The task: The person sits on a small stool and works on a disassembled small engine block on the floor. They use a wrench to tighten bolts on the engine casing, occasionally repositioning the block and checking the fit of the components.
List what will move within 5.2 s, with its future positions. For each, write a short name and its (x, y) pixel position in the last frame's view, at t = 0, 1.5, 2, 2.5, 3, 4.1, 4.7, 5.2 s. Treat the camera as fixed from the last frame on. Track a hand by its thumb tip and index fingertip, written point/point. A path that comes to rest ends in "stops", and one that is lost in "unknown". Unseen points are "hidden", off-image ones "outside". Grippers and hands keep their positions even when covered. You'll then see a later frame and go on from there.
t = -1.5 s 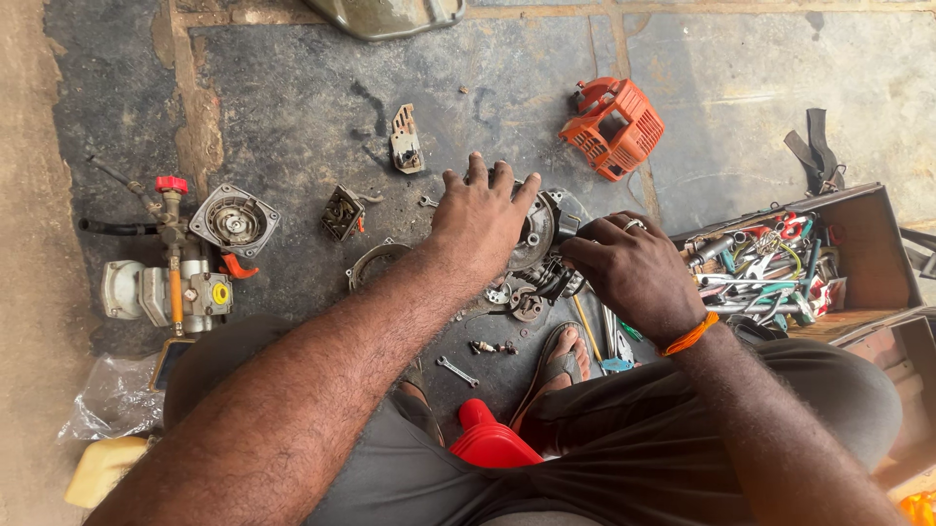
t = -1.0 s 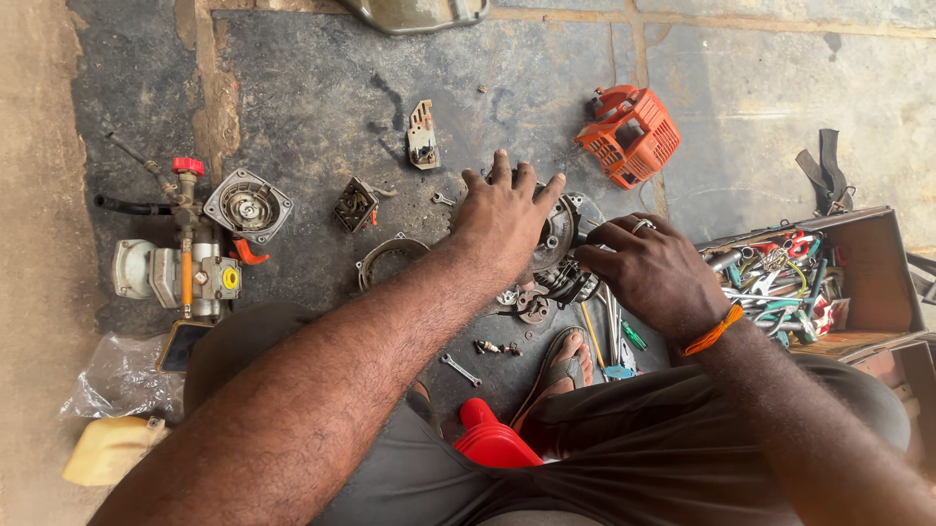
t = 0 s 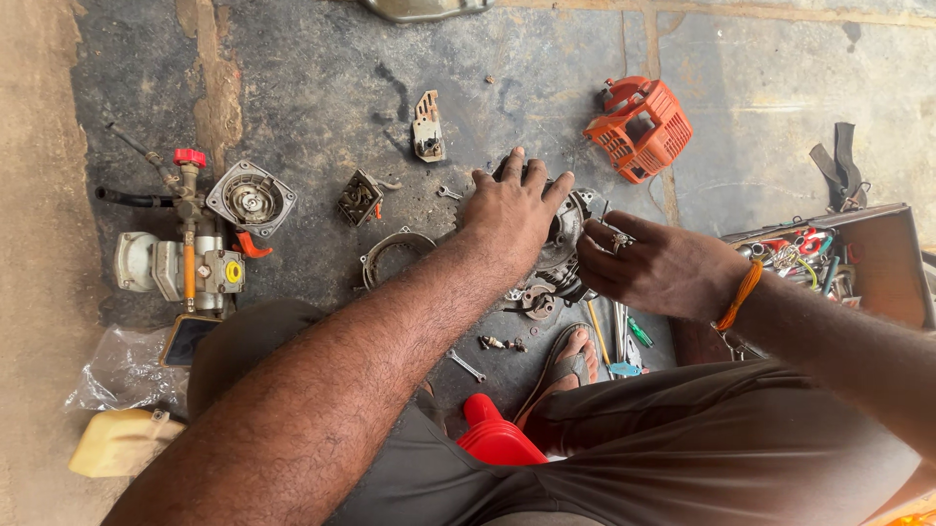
left hand: (524, 250)/(569, 171) (526, 285)/(566, 172) (533, 296)/(570, 169) (533, 294)/(570, 170) (530, 291)/(570, 171) (531, 290)/(569, 172) (526, 281)/(565, 172) (526, 282)/(564, 172)
right hand: (620, 272)/(584, 259) (577, 266)/(589, 272) (601, 268)/(609, 259) (605, 272)/(584, 254) (605, 271)/(585, 251) (611, 259)/(587, 243) (593, 264)/(609, 249) (582, 261)/(608, 270)

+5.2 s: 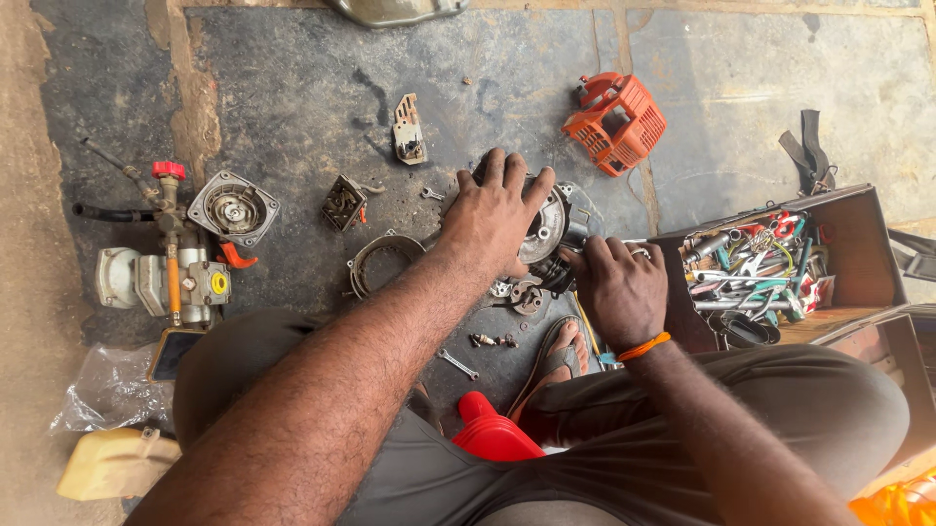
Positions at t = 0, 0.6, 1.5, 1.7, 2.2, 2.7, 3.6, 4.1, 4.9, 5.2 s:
left hand: (515, 276)/(546, 165) (513, 274)/(550, 160) (518, 290)/(558, 166) (518, 289)/(557, 164) (518, 288)/(559, 165) (528, 278)/(558, 163) (526, 272)/(552, 171) (530, 266)/(557, 163) (501, 276)/(553, 175) (496, 265)/(553, 175)
right hand: (569, 251)/(594, 259) (569, 266)/(579, 257) (586, 254)/(588, 242) (579, 254)/(582, 243) (576, 254)/(577, 241) (574, 259)/(591, 236) (565, 252)/(596, 239) (565, 257)/(590, 254) (611, 249)/(604, 236) (615, 248)/(604, 233)

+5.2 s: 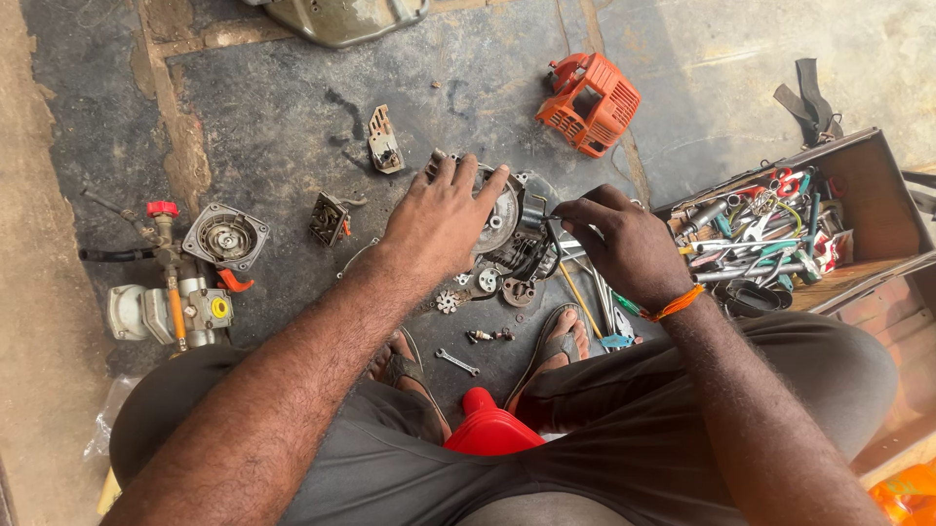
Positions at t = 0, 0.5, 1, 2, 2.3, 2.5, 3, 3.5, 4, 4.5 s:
left hand: (460, 260)/(500, 165) (480, 270)/(484, 157) (494, 261)/(458, 164) (487, 276)/(498, 170) (496, 274)/(498, 166) (497, 273)/(497, 167) (501, 270)/(485, 171) (496, 270)/(497, 166) (486, 273)/(505, 174) (486, 270)/(495, 169)
right hand: (568, 229)/(558, 215) (556, 238)/(551, 222) (549, 240)/(553, 230) (564, 218)/(565, 186) (534, 255)/(544, 180) (527, 255)/(538, 190) (522, 252)/(537, 187) (534, 242)/(552, 192) (533, 251)/(546, 193) (528, 248)/(541, 194)

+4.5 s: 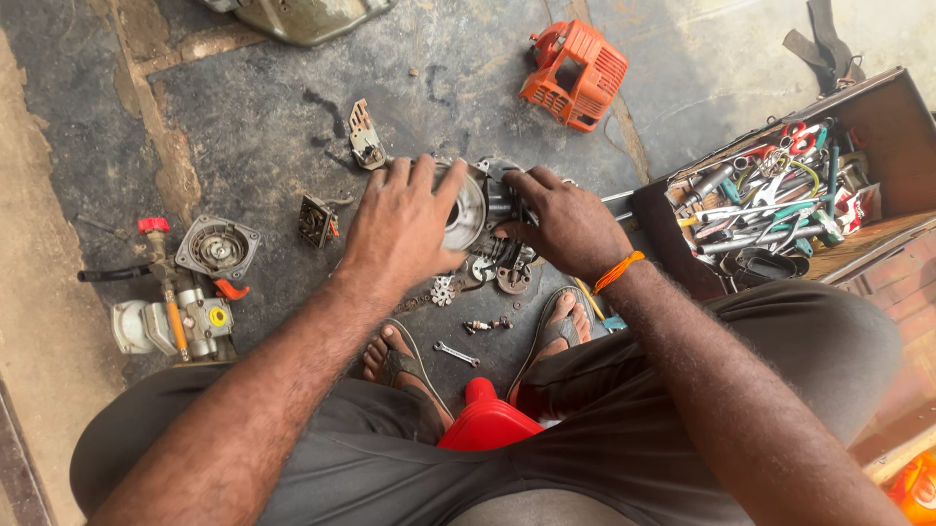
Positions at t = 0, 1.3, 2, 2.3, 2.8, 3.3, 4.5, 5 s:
left hand: (458, 262)/(455, 156) (449, 262)/(459, 164) (455, 260)/(456, 163) (460, 259)/(454, 165) (461, 260)/(432, 158) (469, 253)/(411, 165) (448, 269)/(432, 156) (441, 249)/(447, 159)

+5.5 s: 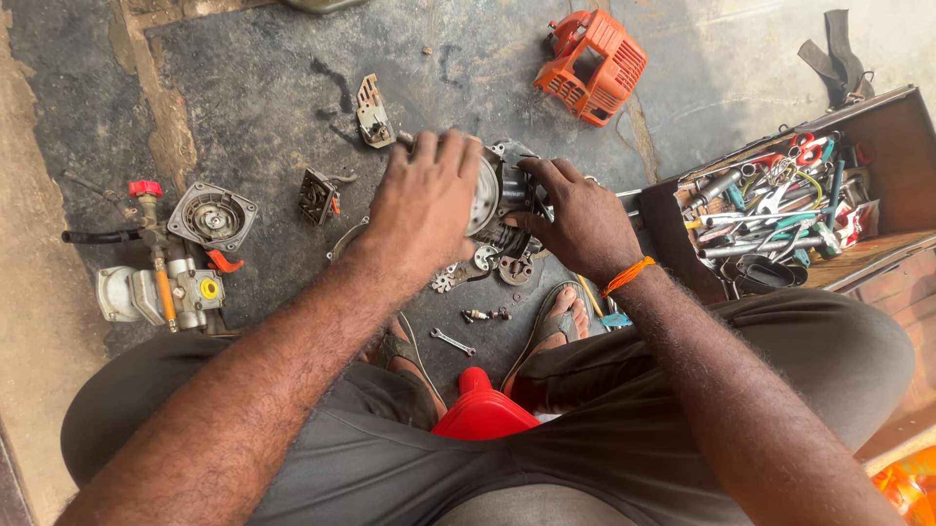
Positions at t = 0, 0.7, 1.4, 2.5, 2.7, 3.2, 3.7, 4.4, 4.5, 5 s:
left hand: (463, 248)/(465, 132) (486, 242)/(435, 135) (496, 224)/(416, 158) (467, 239)/(437, 127) (465, 237)/(441, 122) (475, 231)/(430, 128) (484, 227)/(422, 136) (483, 237)/(419, 145) (448, 214)/(445, 115) (432, 204)/(460, 117)

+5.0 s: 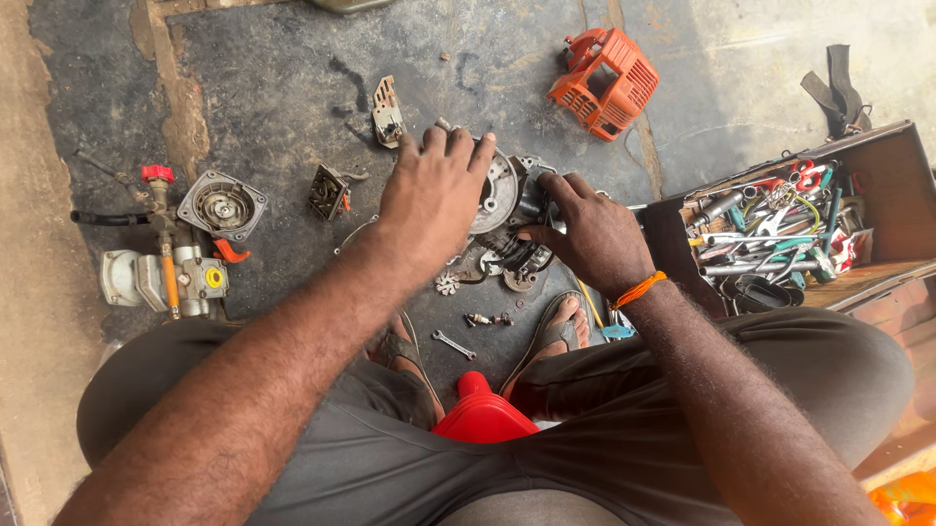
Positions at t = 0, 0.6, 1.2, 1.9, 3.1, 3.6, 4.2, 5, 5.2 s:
small metal engine block with flywheel: (494, 199) (490, 194) (495, 200) (468, 191) (468, 196) (470, 194) (467, 195) (464, 188) (461, 189)
left hand: (449, 205)/(484, 121) (496, 235)/(437, 152) (530, 159)/(472, 103) (423, 127)/(409, 145) (436, 148)/(413, 158) (436, 146)/(414, 157) (435, 147)/(413, 154) (431, 141)/(416, 150) (427, 140)/(413, 147)
right hand: (521, 239)/(546, 178) (518, 236)/(545, 179) (530, 202)/(542, 162) (446, 227)/(503, 143) (457, 232)/(487, 143) (454, 216)/(509, 150) (457, 239)/(460, 125) (432, 213)/(506, 162) (463, 218)/(421, 129)

